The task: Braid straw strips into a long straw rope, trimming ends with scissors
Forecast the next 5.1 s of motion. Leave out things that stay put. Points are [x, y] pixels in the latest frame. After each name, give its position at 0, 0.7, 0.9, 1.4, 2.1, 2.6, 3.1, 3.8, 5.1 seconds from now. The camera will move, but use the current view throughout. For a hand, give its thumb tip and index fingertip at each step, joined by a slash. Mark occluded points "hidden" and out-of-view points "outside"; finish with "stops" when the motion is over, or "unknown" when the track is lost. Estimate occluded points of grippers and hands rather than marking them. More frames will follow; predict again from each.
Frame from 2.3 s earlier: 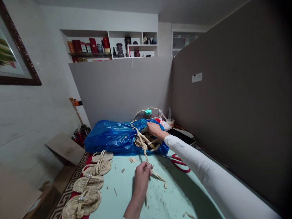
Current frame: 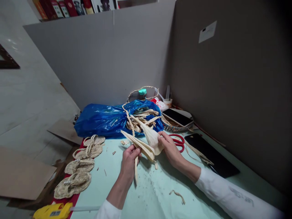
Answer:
braided straw rope: [132, 128] [132, 127] [132, 128] [136, 135] [135, 135] [136, 134] [137, 132] [139, 134] [139, 140]
bunch of straw strips: [145, 142] [143, 146] [147, 145] [142, 116] [148, 115] stops
wide straw husk strip: hidden hidden hidden hidden [153, 150] [151, 160] [153, 160] [154, 163] [152, 156]
left hand: [141, 148]/[141, 149] [144, 148]/[143, 150] [145, 148]/[144, 151] [143, 146]/[144, 152] [144, 148]/[145, 149] [149, 153]/[149, 148] [151, 155]/[151, 149] [151, 155]/[150, 153] [149, 157]/[152, 155]
right hand: [158, 138]/[157, 140] [150, 152]/[147, 151] [155, 149]/[151, 148] [144, 116]/[145, 113] [153, 146]/[154, 149] [152, 153]/[154, 156] [150, 155]/[153, 157] [151, 156]/[154, 158] [152, 159]/[156, 160]

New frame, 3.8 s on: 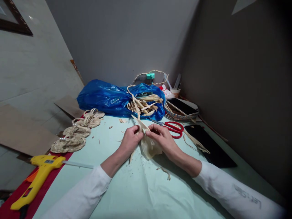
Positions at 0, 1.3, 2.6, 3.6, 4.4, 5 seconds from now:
braided straw rope: [138, 111] [137, 115] [140, 115] [141, 120] [143, 118] [144, 116]
wide straw husk strip: [147, 140] [146, 132] [138, 167] [129, 166] [139, 141] [144, 141]
left hand: [146, 133]/[146, 131] [143, 132]/[147, 132] [148, 135]/[149, 127] [145, 136]/[143, 138] [142, 135]/[141, 143] [139, 141]/[144, 143]
right hand: [146, 132]/[149, 135] [146, 135]/[150, 137] [145, 130]/[143, 130] [144, 136]/[148, 141] [144, 133]/[147, 140] [145, 132]/[146, 141]

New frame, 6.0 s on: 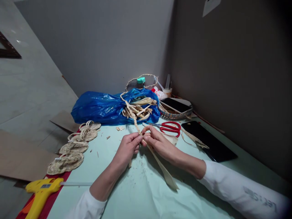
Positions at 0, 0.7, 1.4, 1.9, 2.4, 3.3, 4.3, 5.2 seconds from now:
braided straw rope: [135, 121] [133, 123] [131, 122] [128, 121] [131, 122] [130, 122] [132, 123] [134, 124]
wide straw husk strip: [163, 170] [163, 171] [161, 169] [157, 171] [154, 176] [153, 175] [154, 176] [138, 181]
wide straw husk strip: [172, 140] [172, 140] [172, 140] [151, 129] [160, 143] [145, 138] [146, 140] [172, 149]
left hand: [146, 136]/[144, 144] [142, 138]/[139, 146] [140, 138]/[136, 147] [139, 136]/[137, 142] [141, 137]/[138, 144] [140, 137]/[142, 139] [142, 138]/[143, 141] [146, 142]/[146, 143]
right hand: [144, 136]/[143, 135] [146, 138]/[148, 144] [144, 141]/[148, 149] [157, 131]/[159, 133] [153, 133]/[152, 135] [149, 139]/[147, 137] [150, 140]/[151, 142] [147, 157]/[142, 160]

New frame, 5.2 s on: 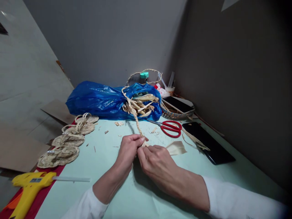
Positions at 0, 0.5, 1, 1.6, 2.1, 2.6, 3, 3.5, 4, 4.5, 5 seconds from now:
braided straw rope: [136, 120] [137, 116] [139, 119] [143, 115] [143, 115] [139, 117] [137, 118] [134, 118] [136, 120] [143, 112] [137, 115]
wide straw husk strip: [138, 179] [128, 182] [122, 189] [142, 140] [122, 148] [125, 164] [118, 180] [123, 182] [122, 180] [124, 173] [125, 170]
wide straw husk strip: [173, 148] [156, 165] [168, 165] [166, 159] [162, 160] [162, 163] [173, 160] [150, 146] [169, 150] [164, 154] [161, 152]
left hand: [148, 140]/[148, 141] [143, 133]/[144, 134] [146, 134]/[141, 133] [140, 136]/[142, 138] [155, 148]/[158, 146] [145, 131]/[143, 129] [144, 136]/[140, 145] [143, 134]/[141, 144] [147, 137]/[141, 147] [143, 132]/[139, 139] [145, 131]/[139, 136]
right hand: [147, 155]/[143, 158] [145, 135]/[144, 138] [142, 142]/[142, 148] [148, 132]/[152, 143] [146, 130]/[143, 133] [143, 133]/[138, 130] [145, 137]/[140, 132] [146, 140]/[149, 142] [147, 131]/[151, 141] [139, 117]/[141, 123] [137, 130]/[138, 131]

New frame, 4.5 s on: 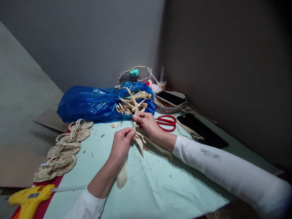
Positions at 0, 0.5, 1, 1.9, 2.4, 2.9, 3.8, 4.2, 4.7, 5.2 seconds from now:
braided straw rope: [136, 111] [130, 114] [128, 115] hidden hidden hidden [126, 116] [127, 117] [129, 118] [129, 118]
wide straw husk strip: [160, 149] [156, 147] [138, 143] hidden hidden hidden [149, 138] [143, 136] [143, 135] [146, 135]
thin straw strip: hidden hidden hidden hidden [138, 92] [145, 110] [140, 139] [136, 126] [141, 134] [142, 145]
right hand: [132, 116]/[136, 122] [131, 129]/[134, 130] [140, 141]/[138, 139] [140, 103]/[138, 103] [143, 90]/[140, 90] [161, 95]/[160, 100] [154, 131]/[151, 134] [144, 126]/[152, 135] [144, 135]/[151, 144] [143, 143]/[151, 150]

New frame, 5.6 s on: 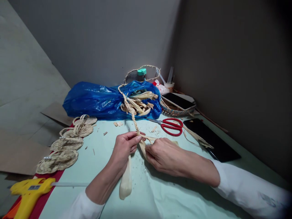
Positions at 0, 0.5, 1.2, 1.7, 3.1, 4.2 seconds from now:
braided straw rope: [134, 119] [133, 120] [138, 121] [139, 117] stops
wide straw husk strip: [126, 181] [127, 182] [127, 186] [128, 185] [136, 174] hidden
wide straw husk strip: [153, 140] hidden hidden [159, 167] [128, 172] hidden
thin straw strip: [144, 151] [158, 173] [169, 185] [174, 185] [169, 160] [152, 159]
left hand: [145, 137]/[145, 136] [142, 136]/[144, 137] [146, 140]/[149, 138] [146, 135]/[147, 135] [142, 135]/[136, 134] [141, 137]/[143, 137]
right hand: [149, 154]/[155, 160] [147, 135]/[147, 133] [144, 149]/[142, 150] [143, 127]/[146, 132] [139, 138]/[141, 141] [143, 130]/[145, 138]

